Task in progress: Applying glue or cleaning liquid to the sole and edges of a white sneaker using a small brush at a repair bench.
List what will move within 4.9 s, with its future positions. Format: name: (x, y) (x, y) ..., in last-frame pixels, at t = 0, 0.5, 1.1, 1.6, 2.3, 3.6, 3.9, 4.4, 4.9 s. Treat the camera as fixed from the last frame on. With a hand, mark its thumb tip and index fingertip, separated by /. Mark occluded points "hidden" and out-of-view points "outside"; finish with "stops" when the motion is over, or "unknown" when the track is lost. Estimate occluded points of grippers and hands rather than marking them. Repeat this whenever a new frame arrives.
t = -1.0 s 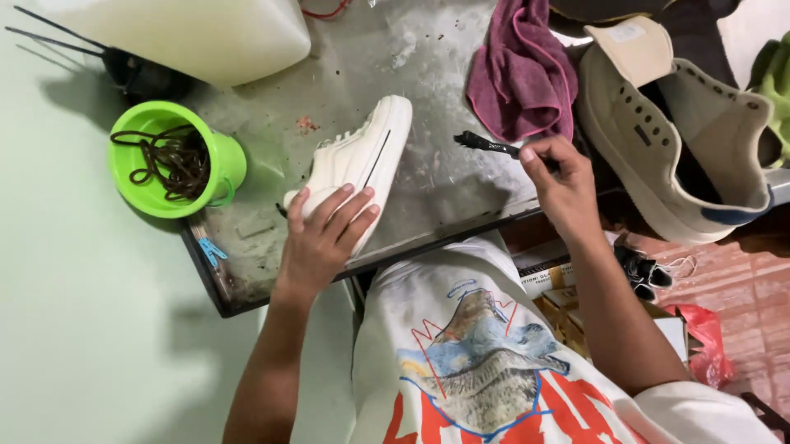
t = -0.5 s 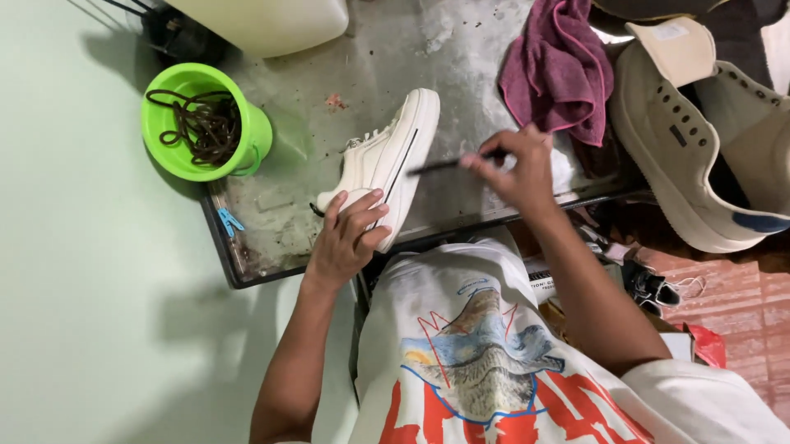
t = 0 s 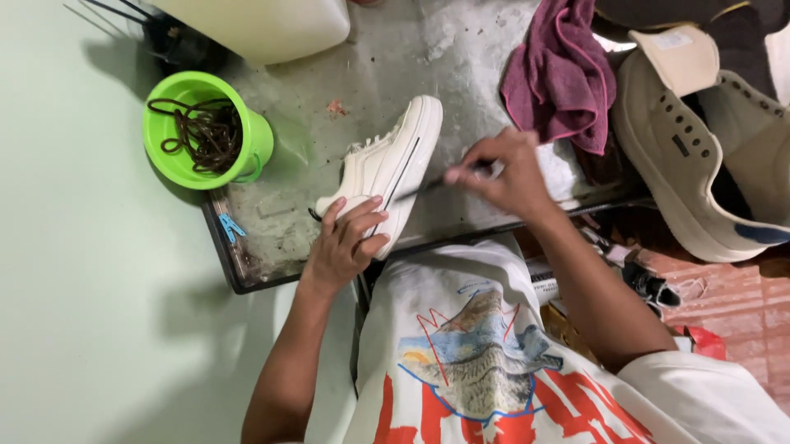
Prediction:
white laced sneaker with black stripe: (388, 171) (391, 171) (386, 172) (384, 173) (397, 170) (399, 168) (401, 161) stops
small black brush: (437, 184) (457, 165) (451, 145) (441, 157) (493, 151) (471, 171) (478, 163) (448, 169) (426, 186)
left hand: (391, 237)/(382, 237) (388, 241)/(382, 240) (377, 243)/(371, 243) (373, 241)/(367, 245) (358, 232)/(363, 218) (382, 199)/(351, 165) (380, 195)/(356, 169) (365, 192)/(355, 166) (365, 193)/(354, 165)
right hand: (442, 179)/(460, 172) (469, 157)/(486, 152) (470, 132)/(482, 128) (452, 142)/(469, 135) (501, 153)/(516, 152) (470, 175)/(487, 171) (481, 166)/(499, 161) (446, 173)/(460, 166) (426, 186)/(438, 179)

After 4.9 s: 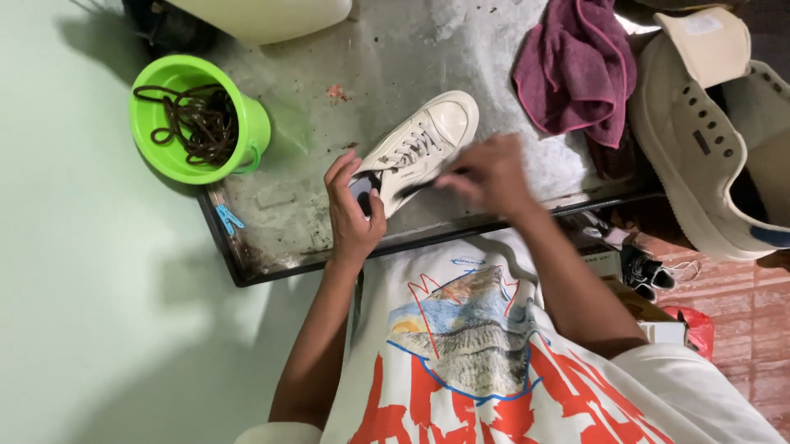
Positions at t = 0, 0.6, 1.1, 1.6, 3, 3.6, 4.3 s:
small black brush: (434, 183) (451, 167) (441, 178) (457, 170) (452, 166) (459, 157) (460, 164)
right hand: (435, 183)/(447, 175) (456, 170)/(473, 163) (446, 177)/(461, 170) (456, 172)/(471, 166) (459, 168)/(475, 163) (468, 163)/(487, 156) (469, 167)/(487, 162)

